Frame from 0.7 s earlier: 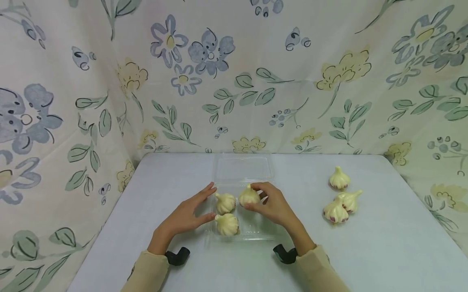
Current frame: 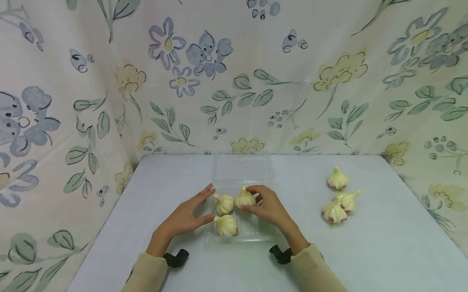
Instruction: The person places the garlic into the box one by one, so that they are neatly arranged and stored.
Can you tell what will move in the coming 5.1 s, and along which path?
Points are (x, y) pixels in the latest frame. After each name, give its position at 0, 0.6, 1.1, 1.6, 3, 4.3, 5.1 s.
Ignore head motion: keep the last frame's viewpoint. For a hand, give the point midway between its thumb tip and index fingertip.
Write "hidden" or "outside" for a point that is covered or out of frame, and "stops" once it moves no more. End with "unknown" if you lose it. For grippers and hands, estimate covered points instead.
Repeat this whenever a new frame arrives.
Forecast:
right hand: (242, 200) (242, 202) (242, 202) (244, 201) (250, 197) (321, 189) (331, 196)

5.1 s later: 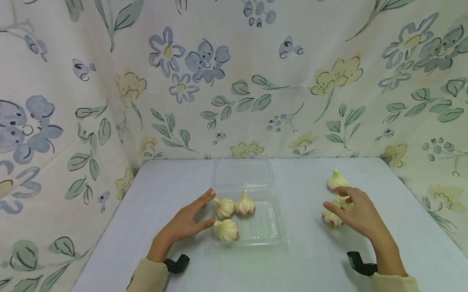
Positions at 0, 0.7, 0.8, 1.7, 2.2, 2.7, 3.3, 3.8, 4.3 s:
garlic bulb: (331, 217) (331, 217) (332, 214) (325, 214) (320, 206) (304, 199) (285, 199) (270, 204) (263, 211)
right hand: (331, 199) (336, 206) (335, 208) (327, 215) (322, 206) (306, 201) (286, 200) (270, 205) (263, 211)

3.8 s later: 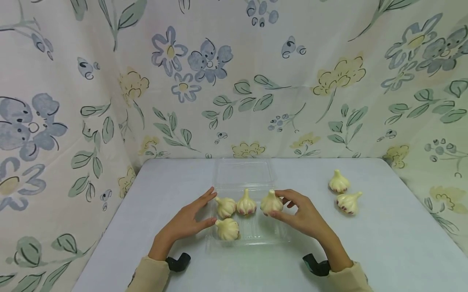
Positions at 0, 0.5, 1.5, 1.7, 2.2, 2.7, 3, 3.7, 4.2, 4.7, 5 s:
garlic bulb: (271, 204) (265, 210) (252, 219) (251, 220) (249, 223) stops
right hand: (271, 204) (264, 210) (251, 222) (250, 224) (248, 225) stops

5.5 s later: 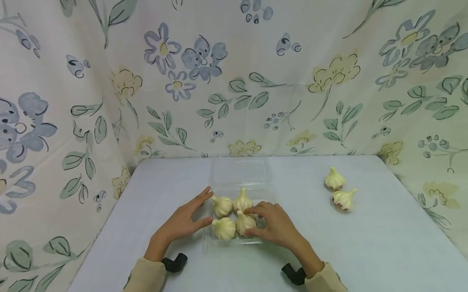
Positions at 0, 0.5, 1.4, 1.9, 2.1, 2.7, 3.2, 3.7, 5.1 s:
garlic bulb: (343, 200) (343, 200) (343, 200) (343, 200) (343, 200) (343, 200) (343, 198) (343, 198) (338, 192)
right hand: (244, 225) (254, 210) (297, 187) (331, 179) (342, 180) (349, 187) (347, 196) (346, 197) (340, 194)

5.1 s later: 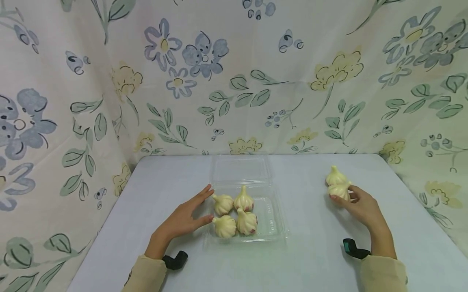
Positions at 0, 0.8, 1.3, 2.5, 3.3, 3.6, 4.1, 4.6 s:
garlic bulb: (339, 191) (329, 188) (320, 187) (296, 187) (275, 192) (271, 194) (267, 197) (267, 196)
right hand: (341, 193) (331, 189) (321, 188) (298, 187) (275, 193) (270, 196) (267, 199) (267, 199)

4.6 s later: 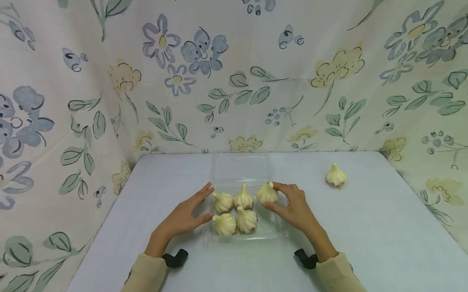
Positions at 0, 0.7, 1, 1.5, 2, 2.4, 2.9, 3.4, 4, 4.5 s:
right hand: (267, 197) (264, 197) (263, 198) (261, 198) (260, 200) (261, 201) (261, 200) (268, 193) (287, 183) (312, 176)

